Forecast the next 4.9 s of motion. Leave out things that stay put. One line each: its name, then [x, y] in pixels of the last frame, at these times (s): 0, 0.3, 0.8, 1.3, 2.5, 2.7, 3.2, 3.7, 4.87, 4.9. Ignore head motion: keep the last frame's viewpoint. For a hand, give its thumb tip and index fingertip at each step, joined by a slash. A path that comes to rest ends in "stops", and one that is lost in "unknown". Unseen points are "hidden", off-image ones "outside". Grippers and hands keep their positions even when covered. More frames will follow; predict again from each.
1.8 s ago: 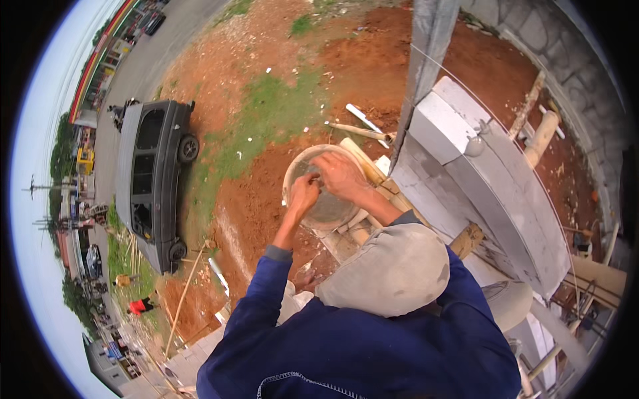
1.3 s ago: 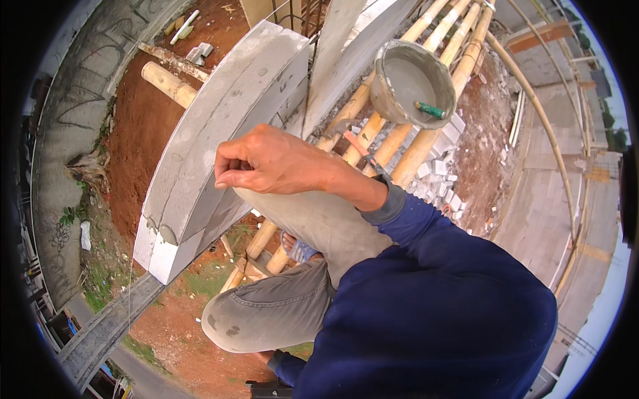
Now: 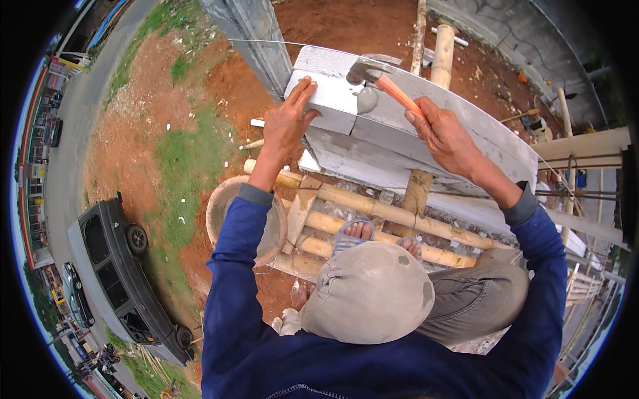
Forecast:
claw hammer with orange and black handle: [393, 91] [368, 87] [348, 67] [348, 70] [415, 60] [423, 81] [422, 89] [420, 111] [395, 204] [400, 207]
left hand: [316, 115]/[314, 84] [318, 114]/[315, 84] [300, 112]/[299, 80] [299, 113]/[298, 82] [303, 105]/[327, 69] [303, 104]/[328, 68] [303, 100]/[329, 68] [305, 103]/[330, 69] [307, 114]/[329, 73] [306, 113]/[328, 72]
right hand: [408, 114]/[417, 119] [380, 111]/[394, 116] [363, 93]/[376, 98] [361, 95]/[375, 101] [418, 83]/[426, 83] [427, 100]/[434, 104] [428, 110]/[440, 116] [432, 135]/[441, 142] [406, 213]/[406, 208] [412, 219]/[412, 213]

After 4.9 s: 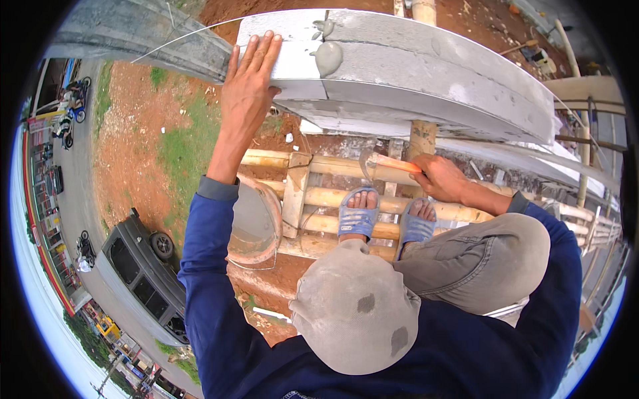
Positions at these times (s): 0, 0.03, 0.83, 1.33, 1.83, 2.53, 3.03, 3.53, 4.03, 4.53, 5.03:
claw hammer with orange and black handle: [396, 165] [403, 166] [468, 205] [475, 209] stops
left hand: [274, 86]/[281, 35] [273, 85]/[280, 35] [342, 165]/[350, 154] [345, 181]/[342, 176] [348, 206]/[346, 201] [340, 208]/[339, 206] [337, 207]/[336, 203] [359, 200]/[358, 195] [363, 198]/[362, 192] [331, 198]/[332, 189] [233, 192]/[240, 190]
right hand: [411, 172]/[410, 166] [419, 178]/[418, 170] [454, 214]/[464, 211] [465, 168]/[468, 176] [294, 126]/[281, 117] [302, 116]/[290, 103] [334, 116]/[332, 104] [354, 123]/[338, 113] [324, 76]/[321, 28] [340, 120]/[353, 78] [227, 223]/[231, 219]

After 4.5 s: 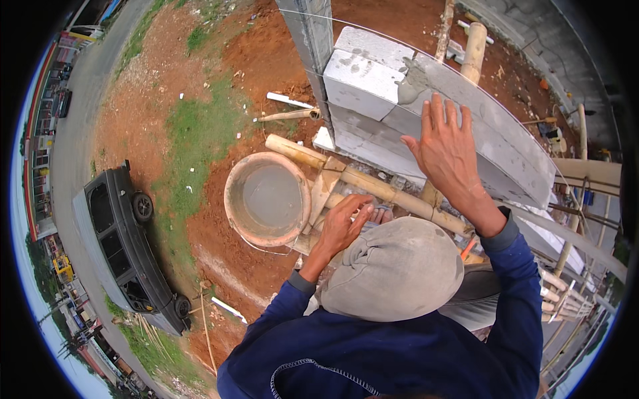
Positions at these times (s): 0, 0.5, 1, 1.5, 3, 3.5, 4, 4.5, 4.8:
oval trowel with green handle: [504, 295] [504, 295] [504, 295] [504, 295] [476, 308] [500, 319] [537, 289] [472, 96] [445, 109]
left hand: [360, 207]/[362, 200] [253, 178]/[258, 178] [257, 170]/[260, 170] [256, 134]/[255, 131] [299, 97]/[295, 100] [300, 92]/[297, 98] [345, 119]/[347, 94] [371, 110]/[382, 66] [372, 109]/[383, 67]
right hand: [396, 144]/[415, 115] [245, 204]/[248, 201] [278, 205]/[281, 200] [477, 223]/[477, 226] [446, 309]/[448, 313] [473, 325]/[464, 322] [516, 309]/[508, 307] [463, 113]/[455, 122] [427, 133]/[420, 146]

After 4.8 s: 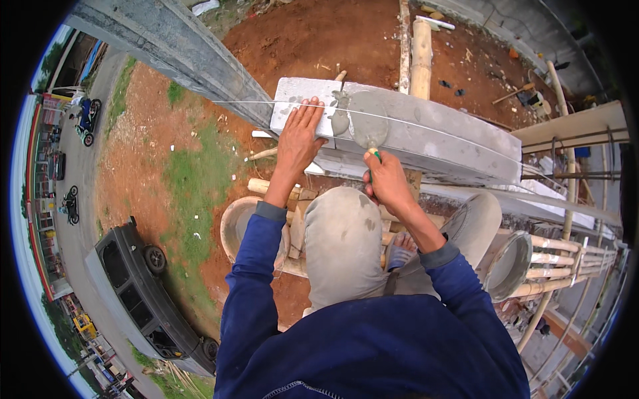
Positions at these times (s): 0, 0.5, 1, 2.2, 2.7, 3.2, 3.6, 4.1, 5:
oval trowel with green handle: [370, 130] [360, 96] [354, 106] [315, 115] [368, 117] [500, 216] [511, 273] [509, 279] [309, 110]
left hand: [323, 141]/[321, 103] [318, 140]/[309, 99] [313, 138]/[302, 99] [313, 225]/[309, 209] [307, 220]/[309, 212] [266, 221]/[266, 215] [264, 201]/[264, 194] [277, 210]/[276, 201] [380, 238]/[375, 237]
right hand: [365, 153]/[364, 164] [364, 116]/[368, 127] [362, 122]/[370, 138] [345, 139]/[353, 133] [393, 144]/[401, 144] [492, 237]/[486, 239] [495, 279]/[496, 284] [502, 291]/[496, 295] [345, 110]/[359, 118]

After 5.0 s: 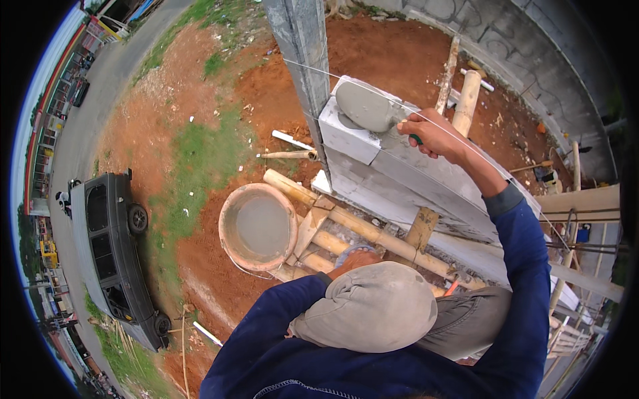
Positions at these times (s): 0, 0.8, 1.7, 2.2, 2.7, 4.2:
oval trowel with green handle: [374, 112] [435, 153] [504, 211] [502, 192] [502, 322] [449, 135]
left hand: [382, 269]/[376, 267] [380, 268]/[371, 269] [373, 264]/[363, 264] [373, 263]/[362, 262] [370, 261]/[359, 262] [382, 266]/[372, 268]
right hand: [401, 127]/[410, 140] [465, 185]/[469, 178] [518, 248]/[524, 238] [519, 233]/[518, 233] [495, 343]/[491, 345] [473, 165]/[473, 173]

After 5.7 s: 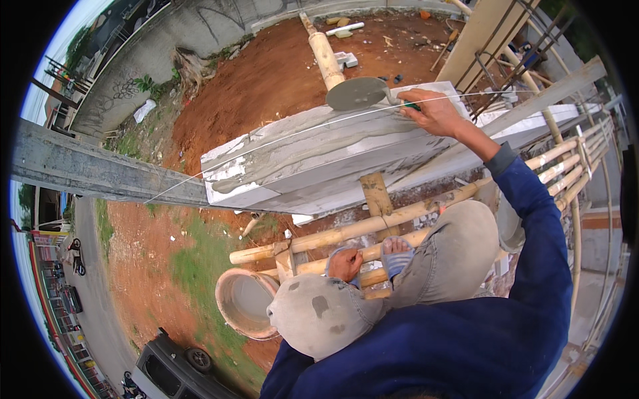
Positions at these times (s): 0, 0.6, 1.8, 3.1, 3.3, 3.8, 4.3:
oval trowel with green handle: [370, 95] [424, 88] [503, 228] [503, 228] [503, 228] [503, 228] hidden
large light grey concrete block: hidden hidden [491, 279] [490, 311] [487, 330] [497, 348] [588, 259]
left hand: [361, 253]/[354, 259] [357, 253]/[349, 259] [292, 216]/[294, 219] [260, 164]/[272, 177] [490, 286]/[485, 275] [503, 328]/[479, 334] [564, 283]/[574, 255]
right hand: [405, 111]/[401, 96] [448, 119]/[449, 111] [499, 275]/[498, 282] [496, 325]/[498, 328] [488, 349]/[489, 351] [465, 385]/[491, 394] [520, 375]/[573, 367]

